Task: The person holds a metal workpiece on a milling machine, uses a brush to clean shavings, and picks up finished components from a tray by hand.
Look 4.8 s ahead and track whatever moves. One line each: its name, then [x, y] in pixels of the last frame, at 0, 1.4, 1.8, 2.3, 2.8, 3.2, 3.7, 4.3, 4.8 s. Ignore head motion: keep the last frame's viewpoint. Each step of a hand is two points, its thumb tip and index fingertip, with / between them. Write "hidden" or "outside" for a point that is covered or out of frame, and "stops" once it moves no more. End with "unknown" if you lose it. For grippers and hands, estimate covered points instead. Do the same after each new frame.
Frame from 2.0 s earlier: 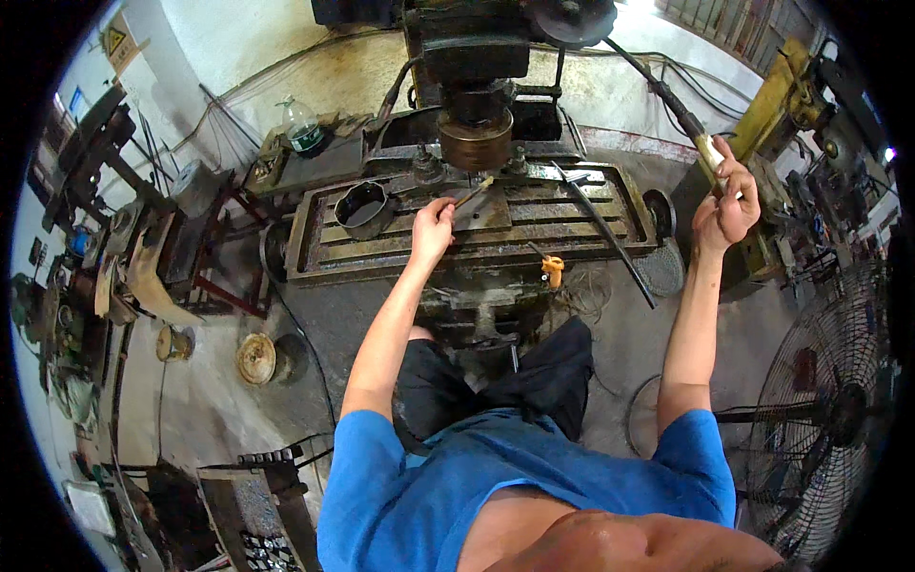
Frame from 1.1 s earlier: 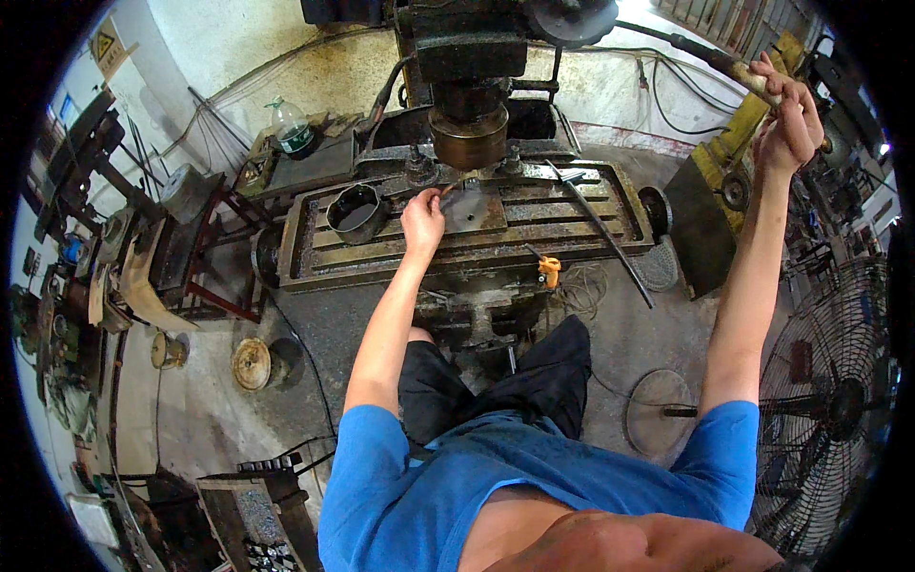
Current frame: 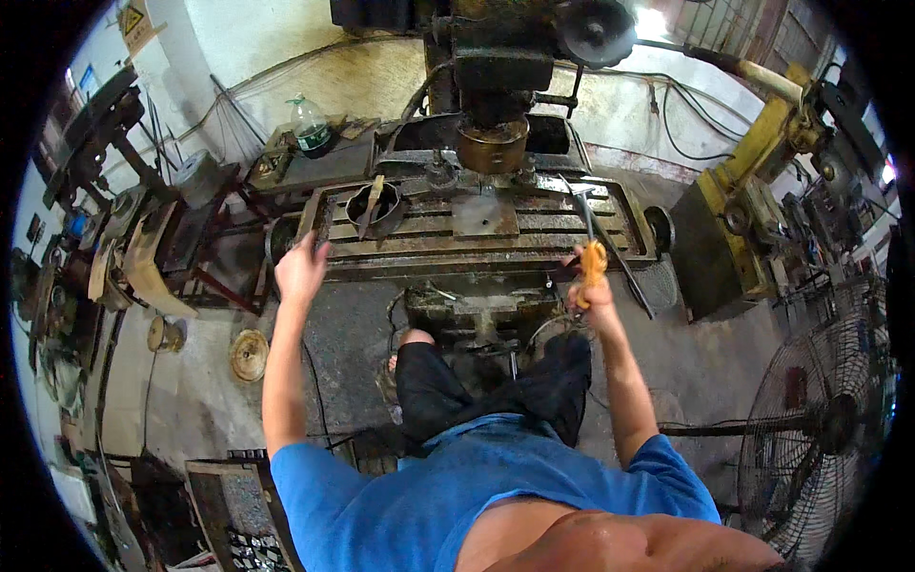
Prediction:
yellow air blow gun: [592, 262] [546, 225] [533, 251] [529, 264] [380, 371] [324, 394] [370, 361] [537, 230] [556, 283]
small square metal block: hidden hidden hidden [256, 510] [202, 433] [270, 390] [296, 336] [470, 205] [479, 199]
left hand: [325, 246]/[312, 232] [260, 538]/[254, 543] [277, 507]/[269, 513] [254, 507]/[253, 507] [212, 436]/[200, 429] [271, 398]/[260, 383] [302, 332]/[298, 328] [471, 213]/[459, 206] [476, 209]/[475, 200]
right hand: [575, 289]/[572, 267] [556, 253]/[569, 249] [545, 276]/[555, 271] [543, 292]/[550, 283] [410, 387]/[404, 367] [354, 406]/[357, 389] [410, 373]/[413, 359] [549, 260]/[550, 257] [558, 294]/[562, 290]

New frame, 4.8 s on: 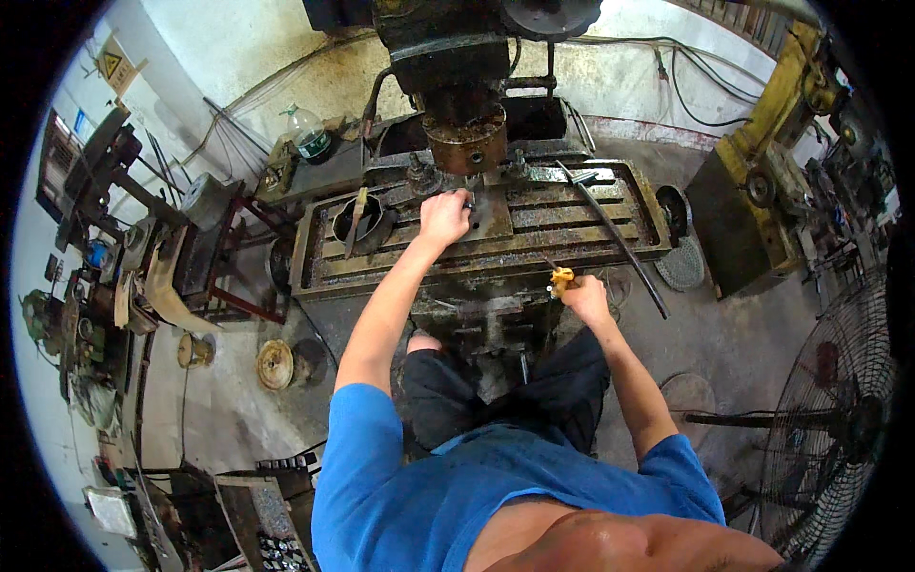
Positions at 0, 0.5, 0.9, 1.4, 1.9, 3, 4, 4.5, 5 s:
machine feed lever with pale grip: outside outside [765, 75] [738, 119] [726, 138] [716, 148] [742, 130] [777, 54] hidden
small square metal block: [469, 199] [472, 187] [474, 185] [469, 186] [449, 190] hidden hidden hidden hidden
left hand: [467, 210]/[465, 200] [472, 194]/[460, 189] [476, 193]/[460, 190] [475, 195]/[458, 199] [457, 201]/[450, 184] [298, 517]/[296, 519] [294, 512]/[288, 509] [295, 511]/[287, 510] [243, 464]/[242, 463]
right hand: [565, 292]/[571, 286] [683, 201]/[674, 169] [832, 115]/[799, 61] [785, 177]/[766, 134] [754, 198]/[748, 162] [749, 186]/[736, 153] [770, 170]/[761, 140] [814, 69]/[792, 44] [715, 253]/[709, 227]

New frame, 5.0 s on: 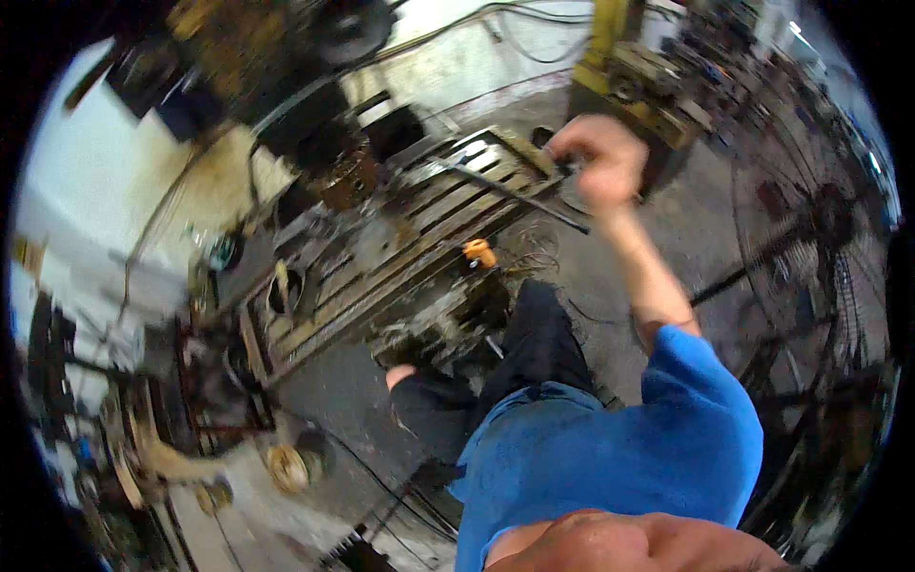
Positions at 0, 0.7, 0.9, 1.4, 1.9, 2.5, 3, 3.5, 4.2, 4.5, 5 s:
yellow air blow gun: [479, 253] [468, 262] [468, 323] [387, 435] [407, 412] [426, 213] [462, 256] [477, 247] stops
machine feed lever with pale grip: hidden hidden hidden hidden hidden hidden outside outside outside outside [548, 30]
small square metal block: hidden hidden [302, 464] [319, 457] [334, 432] [346, 391] [370, 239] [375, 232] [371, 213] [373, 209] [369, 216]
left hand: [305, 560]/[304, 560] [264, 489]/[252, 482] [304, 466]/[280, 462] [317, 462]/[309, 459] [325, 435]/[321, 436] [340, 387]/[335, 393] [376, 242]/[367, 247] [378, 240]/[371, 231] [377, 218]/[363, 216] [378, 216]/[365, 222] [378, 218]/[363, 230]
right hand: [586, 149]/[570, 132] [477, 289]/[476, 273] [487, 342]/[450, 319] [429, 427]/[422, 414] [448, 400]/[440, 384] [441, 230]/[450, 216] [493, 256]/[498, 246] [492, 257]/[488, 252] [557, 48]/[534, 15] outside [596, 50]/[588, 39]

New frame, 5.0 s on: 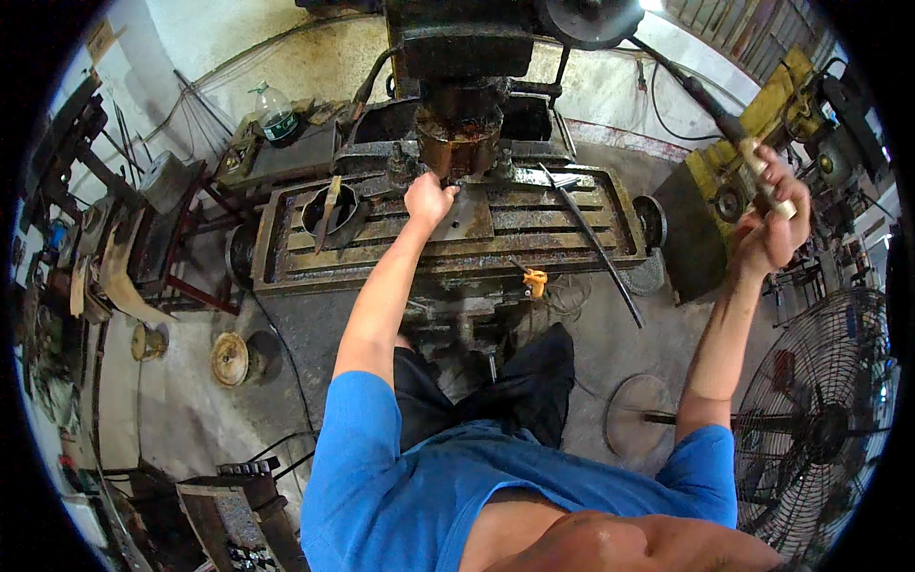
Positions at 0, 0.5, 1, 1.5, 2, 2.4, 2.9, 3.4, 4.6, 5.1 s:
small wooden-handled brush: [329, 210] [329, 210] [329, 210] [329, 210] [328, 206] [410, 206] [431, 186] [450, 208] [453, 194] [455, 189]
machine feed lever with pale grip: [753, 156] [752, 165] [758, 148] [742, 167] [741, 164] [739, 169] [733, 174] [716, 181] [727, 174] [761, 151]
left hand: [457, 190]/[436, 192] [461, 190]/[437, 191] [459, 189]/[436, 191] [455, 189]/[438, 182] [328, 237]/[317, 214] [393, 220]/[396, 211] [423, 193]/[422, 186] [427, 212]/[434, 207] [432, 208]/[434, 201] [439, 201]/[442, 195]
right hand: [777, 206]/[776, 190] [773, 214]/[774, 198] [779, 190]/[777, 188] [759, 218]/[762, 206] [758, 214]/[760, 197] [755, 218]/[760, 203] [743, 229]/[750, 216] [725, 235]/[730, 228] [739, 221]/[742, 223] [785, 188]/[783, 186]

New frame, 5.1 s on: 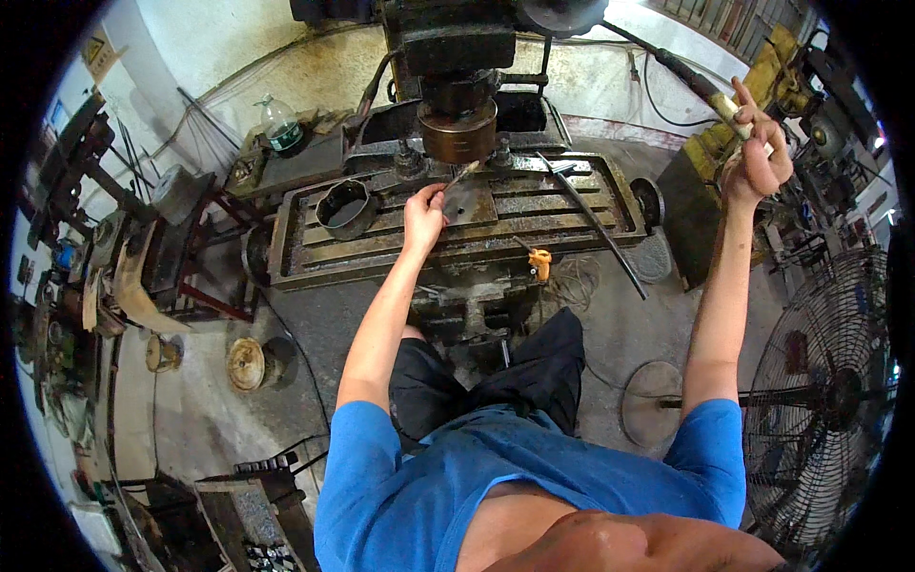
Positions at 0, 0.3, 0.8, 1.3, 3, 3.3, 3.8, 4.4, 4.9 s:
small wooden-handled brush: [456, 179] [449, 179] [354, 187] [341, 201] stops
yellow air blow gun: [540, 262] [540, 262] [540, 262] [545, 262] [372, 411] [380, 398] [391, 404] [352, 412] [385, 347]
machine feed lever with pale grip: [731, 112] [749, 55] [760, 14] stops
small square metal block: hidden hidden hidden hidden hidden hidden hidden [218, 434] [317, 321]
left hand: [442, 192]/[445, 187] [437, 192]/[438, 186] [344, 211]/[342, 201] [338, 229]/[325, 219] [297, 395]/[300, 383] [251, 536]/[244, 538] [268, 543]/[264, 543] [215, 445]/[211, 431] [308, 312]/[312, 305]
right hand: [755, 138]/[754, 138] [779, 65]/[770, 55] [703, 174]/[710, 149] [534, 278]/[534, 275] [404, 411]/[408, 395] [413, 402]/[408, 388] [421, 406]/[407, 390] [383, 423]/[366, 405] [423, 357]/[426, 343]

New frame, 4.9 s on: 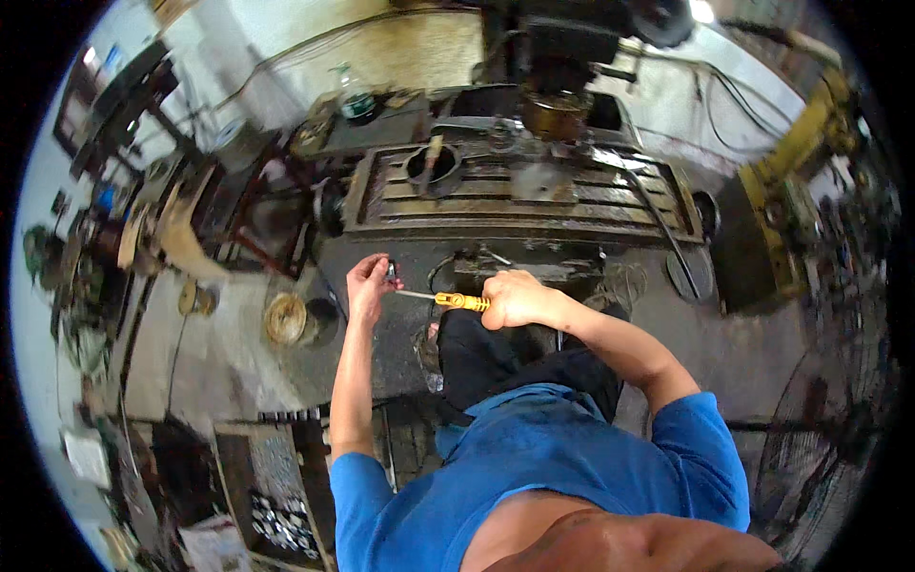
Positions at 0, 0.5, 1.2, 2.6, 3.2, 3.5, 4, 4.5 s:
small wooden-handled brush: [430, 162] [430, 162] [430, 162] [430, 162] [430, 162] [484, 167] [523, 159] [549, 168]
yellow air blow gun: [460, 302] [583, 247] [623, 228] [612, 248] stops
machine feed lever with pale grip: [815, 49] hidden hidden [775, 151] [775, 145] [778, 142] [770, 152] [760, 159]
small square metal block: [390, 270] [514, 197] [535, 173] [536, 159] hidden hidden hidden hidden
left hand: [384, 259]/[388, 255] [515, 206]/[521, 187] [533, 182]/[532, 169] [542, 167]/[524, 163] [435, 183]/[420, 165] [460, 174]/[462, 172] [518, 159]/[515, 156] [527, 173]/[529, 171]
right hand: [499, 315]/[500, 304] [602, 274]/[604, 269] [617, 245]/[613, 245] [793, 190]/[792, 182] [791, 182]/[793, 177] [799, 169]/[794, 170] [792, 177]/[785, 181] [777, 196]/[775, 198]

